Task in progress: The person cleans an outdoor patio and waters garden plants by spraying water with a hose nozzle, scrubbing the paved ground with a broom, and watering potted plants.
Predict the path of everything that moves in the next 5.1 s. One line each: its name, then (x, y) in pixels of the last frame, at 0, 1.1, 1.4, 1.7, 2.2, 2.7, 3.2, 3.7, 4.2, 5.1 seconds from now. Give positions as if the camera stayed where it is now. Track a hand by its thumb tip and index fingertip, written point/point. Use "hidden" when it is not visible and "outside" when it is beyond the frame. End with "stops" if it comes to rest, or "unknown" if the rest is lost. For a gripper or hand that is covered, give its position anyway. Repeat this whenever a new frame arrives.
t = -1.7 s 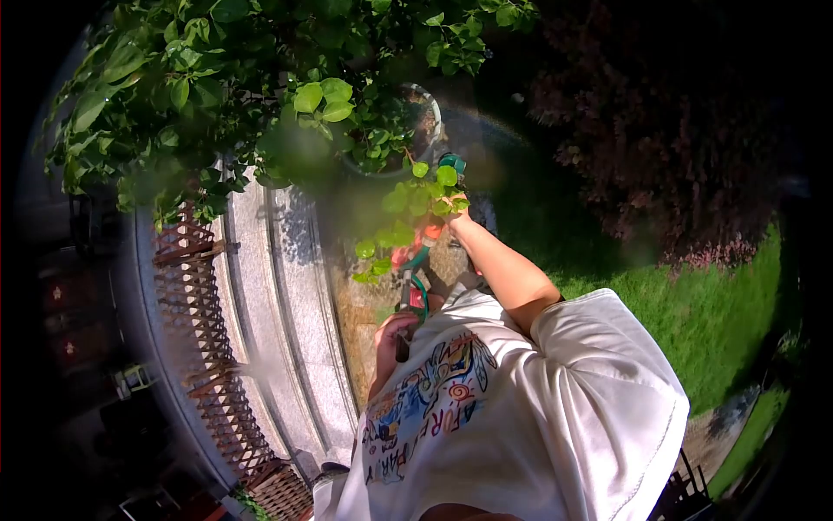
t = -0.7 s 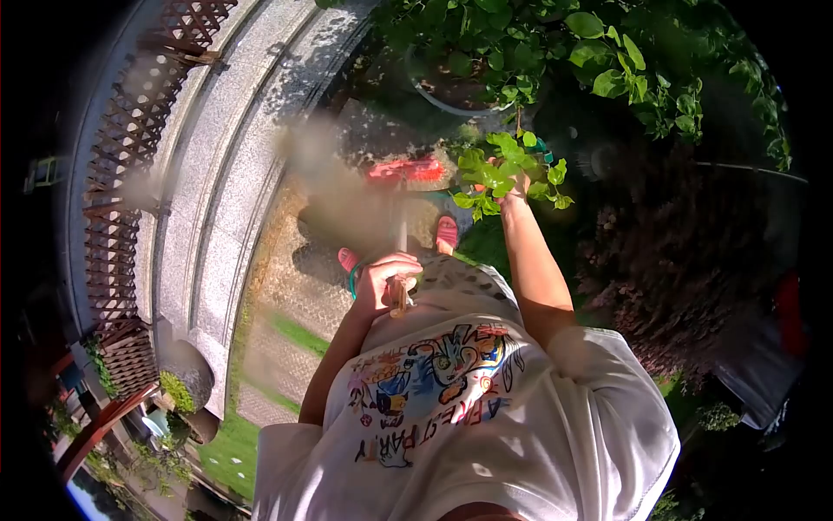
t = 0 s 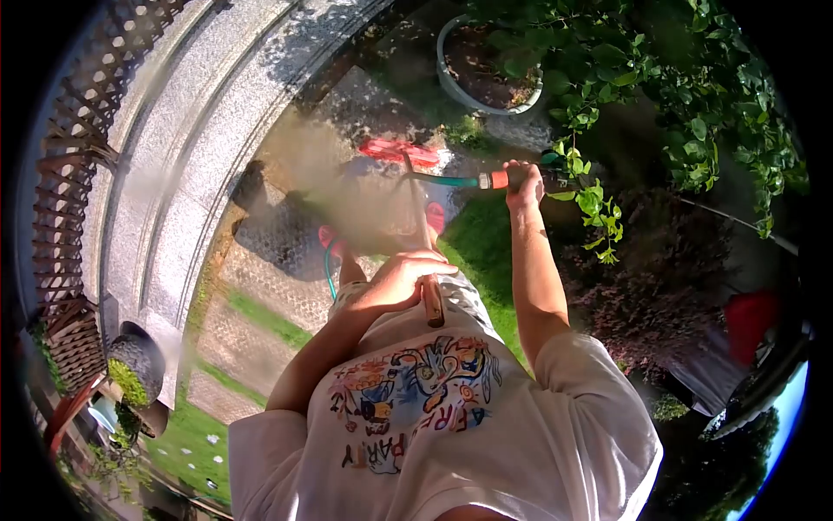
green and black hose spray nozzle: (536, 167) (502, 149) (481, 154) (452, 151) (458, 187) (488, 193) (513, 186) (529, 169) (541, 159) (461, 210)
red broom with wooden handle: (419, 221) (456, 225) (461, 234) (443, 251) (480, 293) (543, 262) (570, 188) (562, 182) (562, 203) (536, 278)
left hand: (431, 281)/(453, 268) (465, 169)/(475, 148) (440, 167)/(453, 146) (417, 160)/(432, 143) (422, 179)/(437, 171) (470, 192)/(483, 180) (498, 189)/(509, 179) (502, 192)/(509, 176) (500, 200)/(506, 184) (441, 230)/(447, 207)
right hand: (526, 164)/(524, 162) (451, 252)/(457, 241) (458, 259)/(460, 258) (444, 310)/(443, 299) (446, 353)/(451, 342) (519, 296)/(522, 286) (549, 209)/(551, 208) (544, 197)/(546, 196) (536, 237)/(539, 227) (534, 356)/(532, 342)

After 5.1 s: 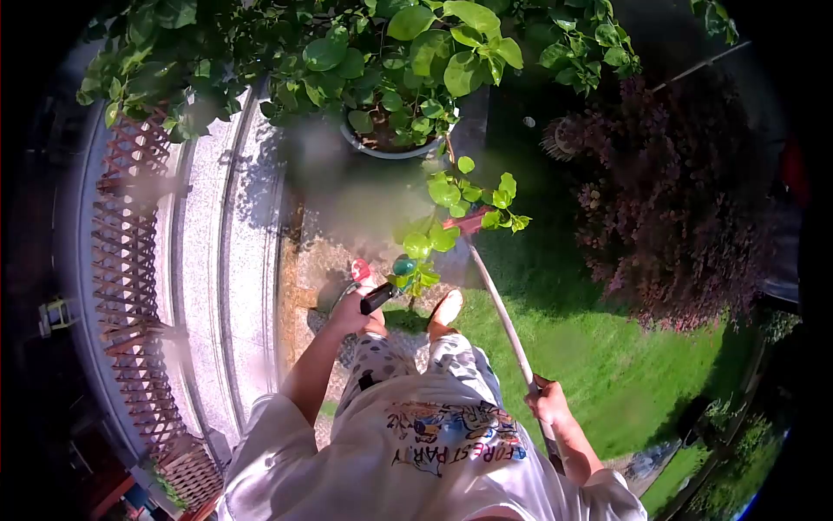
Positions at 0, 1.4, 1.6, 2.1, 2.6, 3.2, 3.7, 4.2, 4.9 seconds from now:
green and black hose spray nozzle: (387, 288) (206, 168) (208, 176) (213, 153) (218, 154) (238, 261) (191, 348) (182, 431) (175, 409)
red broom with wooden handle: (501, 313) (275, 158) (291, 130) (268, 129) (281, 117) (208, 141) (167, 223) (163, 326) (155, 359)
left hand: (372, 316)/(373, 292) (203, 194)/(205, 185) (206, 190)/(210, 182) (208, 173)/(211, 162) (212, 177)/(215, 168) (238, 283)/(242, 278) (199, 347)/(196, 348) (199, 437)/(194, 439) (184, 404)/(183, 410)
right hand: (526, 400)/(524, 383) (261, 186)/(262, 188) (279, 155)/(278, 152) (249, 146)/(253, 143) (263, 125)/(264, 124) (199, 147)/(203, 147) (155, 217)/(158, 218) (139, 318)/(141, 318) (135, 351)/(140, 352)

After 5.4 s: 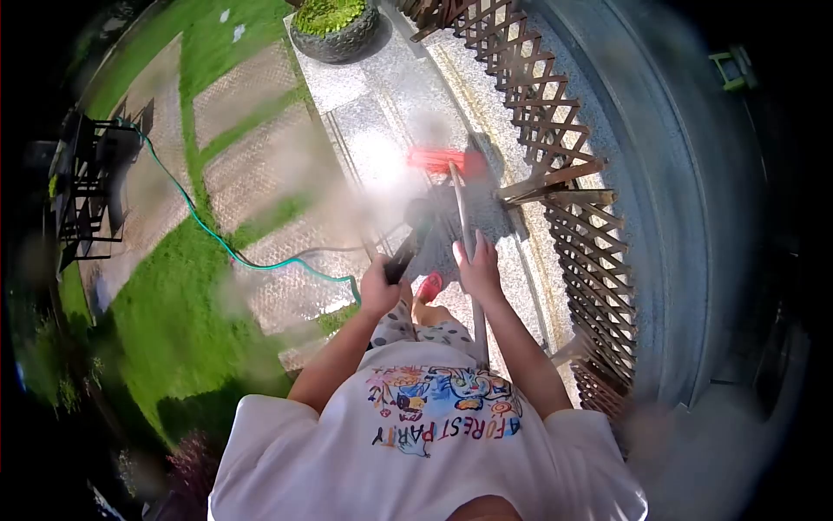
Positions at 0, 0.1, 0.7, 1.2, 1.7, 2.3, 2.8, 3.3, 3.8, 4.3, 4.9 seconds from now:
green and black hose spray nozzle: (407, 244) (405, 227) (380, 139) (372, 100) (384, 44) (311, 97) (267, 66) (265, 26) (247, 94) (385, 209) (384, 208)
red broom with wooden handle: (466, 234) (465, 202) (465, 202) (459, 145) (472, 155) (474, 150) (475, 154) (471, 154) (473, 176) (471, 219) (488, 301)
left hand: (397, 279)/(391, 266) (397, 263)/(390, 250) (378, 169)/(371, 157) (365, 128)/(358, 118) (373, 70)/(369, 60) (315, 125)/(311, 119) (268, 102)/(263, 91) (262, 57)/(256, 51) (252, 121)/(246, 117) (370, 242)/(374, 231) (450, 356)/(460, 350)
right hand: (448, 246)/(470, 236) (438, 193)/(438, 200) (369, 96)/(370, 102) (414, 111)/(445, 106) (464, 137)/(470, 133) (467, 135)/(467, 133) (470, 148)/(466, 144) (467, 155)/(465, 150) (466, 184)/(465, 171) (478, 248)/(482, 222) (500, 344)/(501, 331)

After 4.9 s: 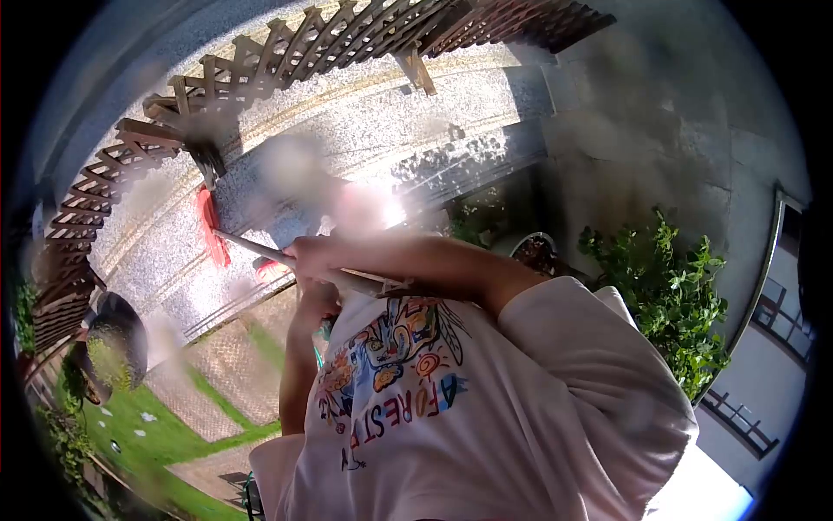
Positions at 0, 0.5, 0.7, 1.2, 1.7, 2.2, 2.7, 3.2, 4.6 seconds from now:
green and black hose spray nozzle: (220, 361) (218, 368) (207, 390) (250, 358) (250, 395) (207, 420) (187, 445) (154, 455) (157, 447)
red broom with wooden handle: (280, 257) (250, 242) (222, 255) (161, 299) (91, 424) (64, 422) (65, 395) hidden (64, 428)
left hand: (340, 308)/(337, 289) (249, 373)/(246, 376) (237, 396)/(231, 399) (281, 375)/(273, 369) (270, 402)/(253, 398) (219, 416)/(219, 419) (183, 442)/(186, 443) (149, 453)/(151, 455) (150, 448)/(156, 451)
right hand: (308, 280)/(297, 268) (294, 228)/(272, 211) (266, 236)/(248, 215) (180, 275)/(179, 260) (85, 413)/(86, 396) (56, 404)/(60, 413) (57, 386)/(59, 379) unknown

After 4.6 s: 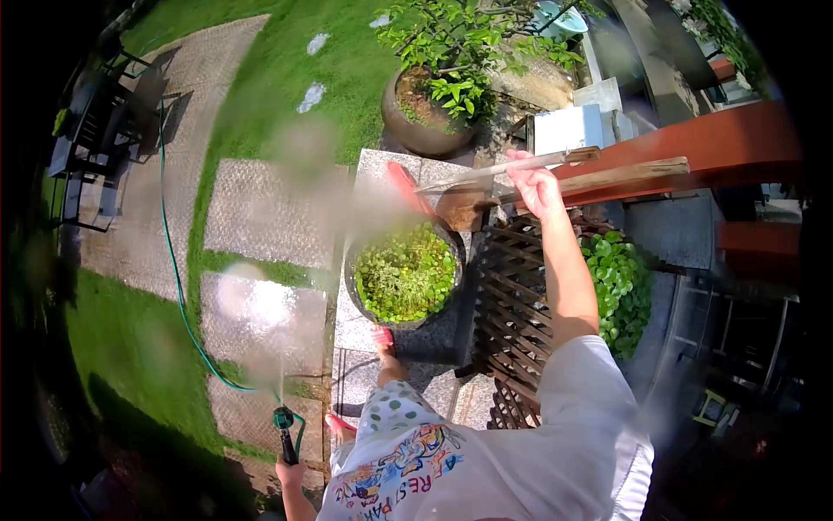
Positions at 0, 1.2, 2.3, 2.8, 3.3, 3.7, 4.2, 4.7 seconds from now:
green and black hose spray nozzle: (286, 434) (264, 360) (268, 93) (313, 68) (328, 66) (334, 67) (336, 73) (362, 73)
red broom with wooden handle: (488, 171) (528, 172) (523, 179) (527, 194) (526, 191) (512, 210) stops
left hand: (302, 465)/(292, 459) (265, 396)/(257, 381) (240, 129)/(247, 115) (277, 88)/(285, 79) (290, 86)/(300, 77) (295, 88)/(303, 77) (306, 81)/(316, 74) (335, 78)/(344, 72)
right hand: (527, 173)/(518, 154) (568, 162)/(567, 172) (577, 146)/(572, 157) (597, 158)/(590, 168) (579, 157)/(581, 181) (422, 137)/(420, 138) (391, 102)/(387, 106) (412, 108)/(414, 114)

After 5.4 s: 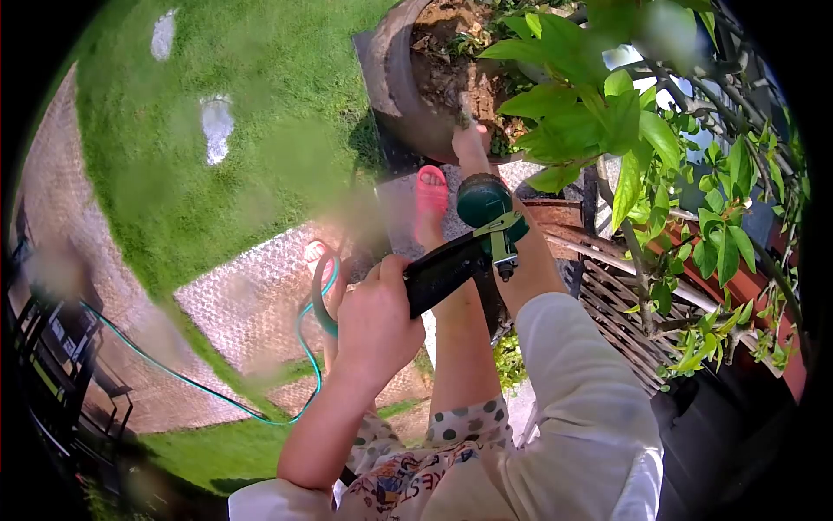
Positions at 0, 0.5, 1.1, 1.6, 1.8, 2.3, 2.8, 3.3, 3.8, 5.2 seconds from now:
green and black hose spray nozzle: (466, 247) (456, 234) (448, 223) (451, 223) (448, 221) (475, 224) (459, 216) (453, 203) (450, 202) (443, 190)
left hand: (403, 303)/(404, 268) (391, 293)/(397, 259) (392, 270)/(397, 237) (399, 271)/(396, 260) (394, 268)/(398, 239) (423, 265)/(427, 235) (412, 261)/(415, 233) (408, 251)/(411, 218) (407, 241)/(410, 213) (403, 240)/(407, 208)
right hand: (461, 130)/(471, 133) (492, 102)/(492, 103) (482, 138)/(501, 147) (487, 134)/(491, 137) (501, 98)/(508, 98) (487, 124)/(502, 115) (509, 132)/(519, 127) (497, 131)/(507, 127) (526, 139)/(529, 141) (454, 99)/(476, 82)

